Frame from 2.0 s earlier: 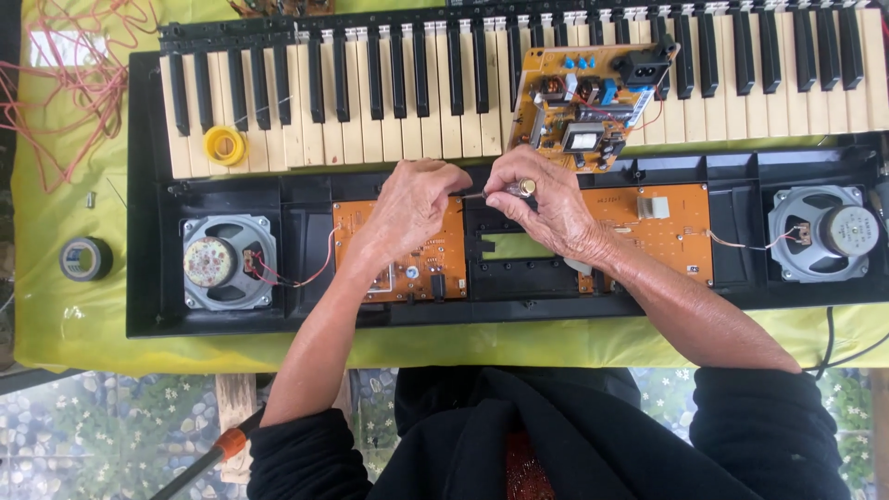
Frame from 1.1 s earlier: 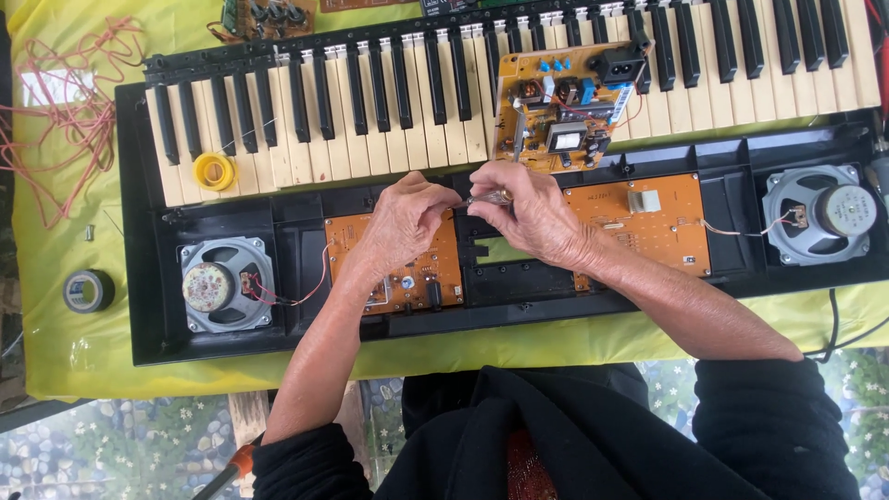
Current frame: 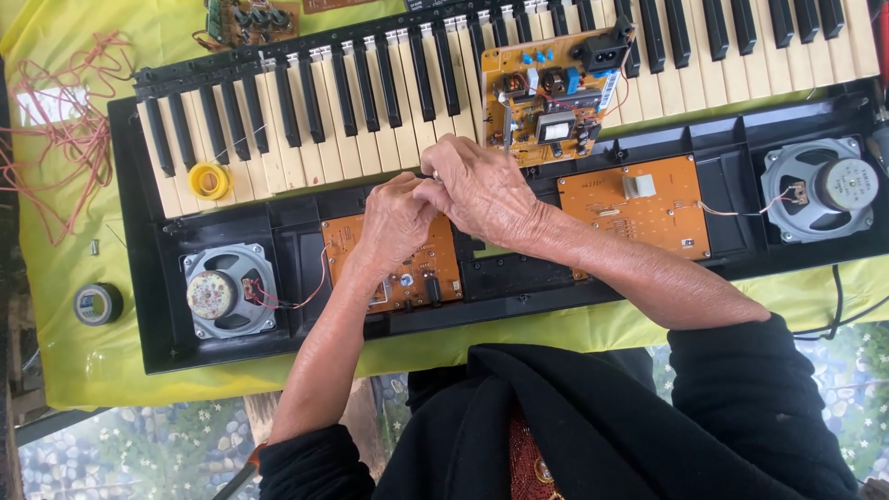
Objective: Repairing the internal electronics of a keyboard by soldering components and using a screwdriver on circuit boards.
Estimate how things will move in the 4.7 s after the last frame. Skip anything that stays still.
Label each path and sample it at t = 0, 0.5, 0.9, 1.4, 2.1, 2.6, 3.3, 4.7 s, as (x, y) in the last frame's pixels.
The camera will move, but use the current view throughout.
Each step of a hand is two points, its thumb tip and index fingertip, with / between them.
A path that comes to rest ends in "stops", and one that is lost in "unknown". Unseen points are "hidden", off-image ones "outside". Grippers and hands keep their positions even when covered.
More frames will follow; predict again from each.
left hand: (443, 196)/(426, 215) (435, 193)/(427, 214) (437, 192)/(429, 211) (439, 193)/(426, 211) (440, 194)/(422, 210) (444, 196)/(430, 210) (440, 196)/(424, 213) (424, 200)/(422, 213)
right hand: (426, 183)/(432, 171) (424, 191)/(420, 168) (422, 194)/(413, 165) (432, 193)/(431, 152) (418, 193)/(410, 174) (428, 191)/(416, 163) (419, 157)/(432, 190) (411, 197)/(397, 166)

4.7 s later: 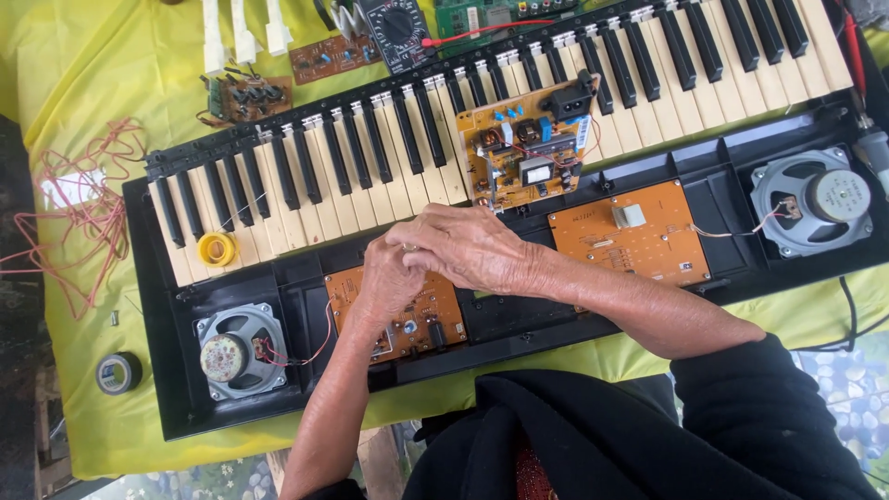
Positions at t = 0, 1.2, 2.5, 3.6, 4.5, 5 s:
left hand: (419, 250)/(419, 261) (427, 241)/(416, 258) (440, 244)/(431, 256) (431, 250)/(419, 262) stops
right hand: (402, 257)/(387, 228) (406, 249)/(390, 221) (428, 234)/(429, 223) (420, 259)/(408, 247) (430, 256)/(406, 254) (416, 257)/(403, 253)

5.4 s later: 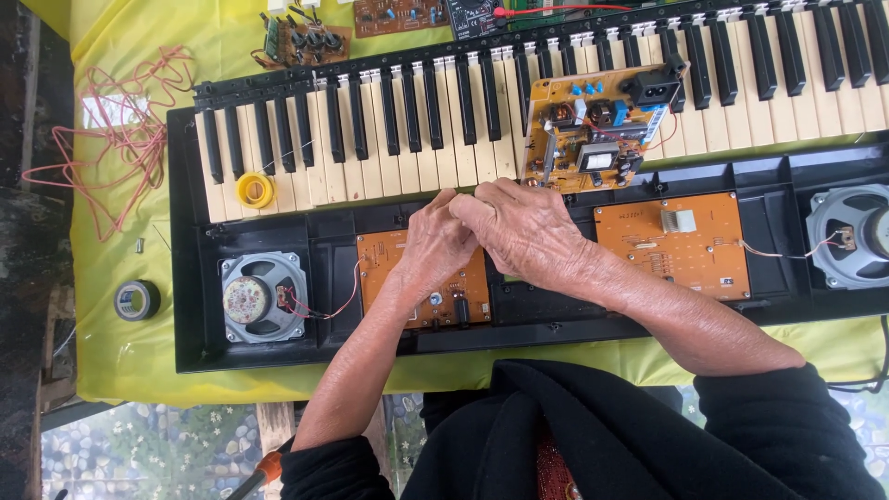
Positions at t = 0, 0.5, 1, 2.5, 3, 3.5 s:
left hand: (475, 228)/(463, 231) (482, 226)/(476, 225) (491, 237)/(487, 229) (469, 224)/(476, 224) (462, 193)/(454, 201) (459, 196)/(443, 214)
right hand: (477, 223)/(473, 217) (477, 209)/(477, 207) (481, 209)/(481, 202) (525, 200)/(516, 195) (537, 193)/(536, 189) (531, 188)/(532, 189)

